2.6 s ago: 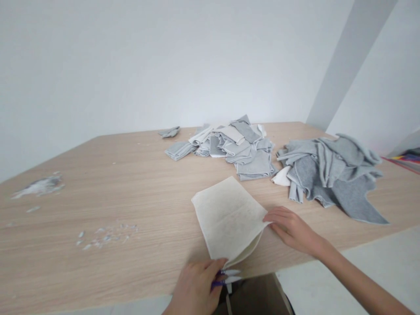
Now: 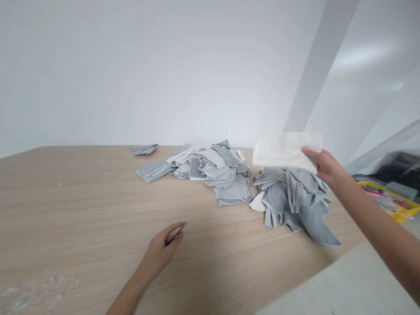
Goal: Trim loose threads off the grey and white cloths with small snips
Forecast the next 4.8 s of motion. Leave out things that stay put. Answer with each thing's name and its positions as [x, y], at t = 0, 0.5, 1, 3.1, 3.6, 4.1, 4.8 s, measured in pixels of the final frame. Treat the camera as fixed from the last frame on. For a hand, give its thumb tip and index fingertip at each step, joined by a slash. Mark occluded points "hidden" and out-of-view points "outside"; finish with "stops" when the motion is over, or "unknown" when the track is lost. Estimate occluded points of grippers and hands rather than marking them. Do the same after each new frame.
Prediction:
purple thread snips: [175, 235] [178, 238] [179, 244] hidden [181, 242] [143, 230] [160, 231]
white cloth: [286, 151] [299, 183] stops
grey cloth: [225, 156] [225, 156] [225, 156] [223, 149] [212, 147] [215, 185] [219, 248]
right hand: [302, 151]/[295, 152] [331, 160]/[342, 152] [294, 178]/[292, 173] [232, 147]/[233, 149] [220, 130]/[221, 132] unknown

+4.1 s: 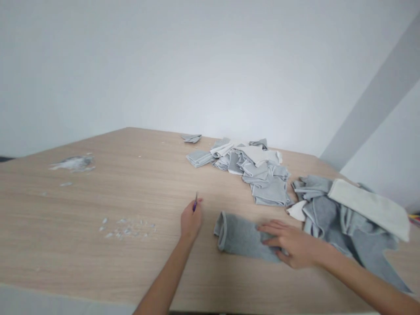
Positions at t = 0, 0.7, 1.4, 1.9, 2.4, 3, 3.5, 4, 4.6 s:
purple thread snips: [196, 204] [208, 209] [209, 211] [212, 210] [212, 212] [214, 214] stops
grey cloth: [259, 182] [254, 240] [263, 243] [273, 230] [279, 233] stops
off-white cloth: [256, 154] [256, 154] [256, 154] [256, 154] [256, 154] [256, 154] [251, 152] [252, 142] [268, 130]
left hand: [197, 201]/[200, 199] [212, 206]/[215, 202] [214, 207]/[217, 202] [215, 208]/[218, 203] [216, 209]/[219, 204] [215, 213]/[220, 207] stops

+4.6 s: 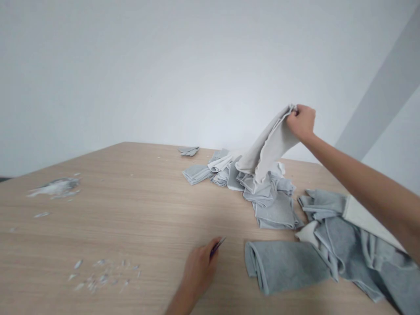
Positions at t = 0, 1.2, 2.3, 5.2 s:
purple thread snips: [217, 248] [240, 247] [296, 297] hidden
off-white cloth: [270, 144] [272, 241] [293, 263] [270, 245]
left hand: [216, 250]/[222, 239] [278, 273]/[218, 205] [286, 298]/[284, 287] unknown
right hand: [293, 115]/[290, 119] [277, 171]/[283, 180] [350, 256]/[334, 256] [281, 123]/[281, 127]

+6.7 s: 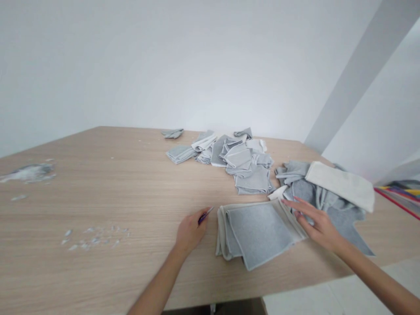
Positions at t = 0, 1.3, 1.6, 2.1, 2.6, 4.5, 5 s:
purple thread snips: [204, 216] [212, 220] [212, 221] [212, 218] [210, 220] [214, 223] [213, 222]
grey cloth: [238, 157] [238, 157] [238, 151] [253, 124] [242, 180] [251, 233] [251, 233]
left hand: [206, 216]/[210, 209] [208, 224]/[213, 214] [208, 224]/[213, 214] [208, 222]/[213, 213] [208, 222]/[213, 214] [210, 227]/[215, 217] [209, 226]/[215, 216]
right hand: [296, 220]/[283, 205] [241, 166]/[233, 161] [242, 154]/[241, 154] [258, 114]/[258, 118] [250, 189]/[242, 187] [238, 179]/[235, 169] [243, 174]/[241, 175]

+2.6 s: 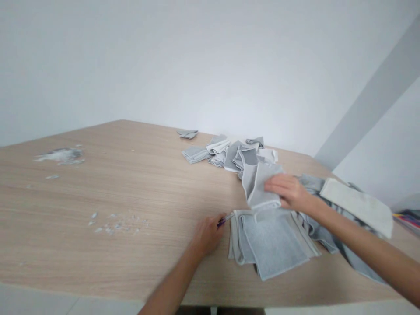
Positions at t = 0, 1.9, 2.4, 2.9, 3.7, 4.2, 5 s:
grey cloth: [262, 186] [263, 263] stops
grey cloth: [250, 175] [250, 175] [251, 177] [251, 177] [273, 144] [268, 229] [266, 229]
right hand: [273, 196]/[264, 193] [250, 185]/[247, 175] [255, 181]/[253, 181] [257, 188]/[253, 181] [281, 147]/[280, 147] [292, 252]/[273, 232] [265, 243]/[258, 222]

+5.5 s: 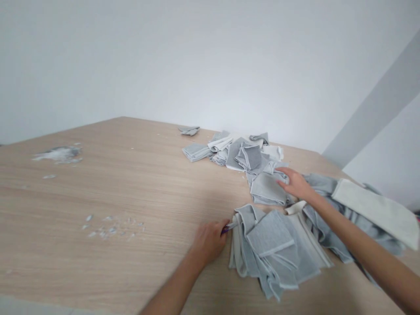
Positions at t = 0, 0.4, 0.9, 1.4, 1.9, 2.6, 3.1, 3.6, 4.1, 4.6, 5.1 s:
grey cloth: [268, 189] [265, 186] [265, 185] [288, 148] [275, 232] stops
grey cloth: hidden hidden hidden [270, 186] [270, 186] [270, 186] [270, 186] [268, 184] [277, 188] [300, 147] [277, 231]
right hand: [280, 181]/[277, 170] [277, 203]/[266, 187] [278, 194]/[271, 188] [308, 140]/[308, 140] [303, 260]/[282, 237] [267, 234]/[260, 215] [280, 190]/[277, 180] [271, 194]/[267, 190] [280, 183]/[280, 188] [318, 150]/[314, 146] [306, 216]/[292, 200]

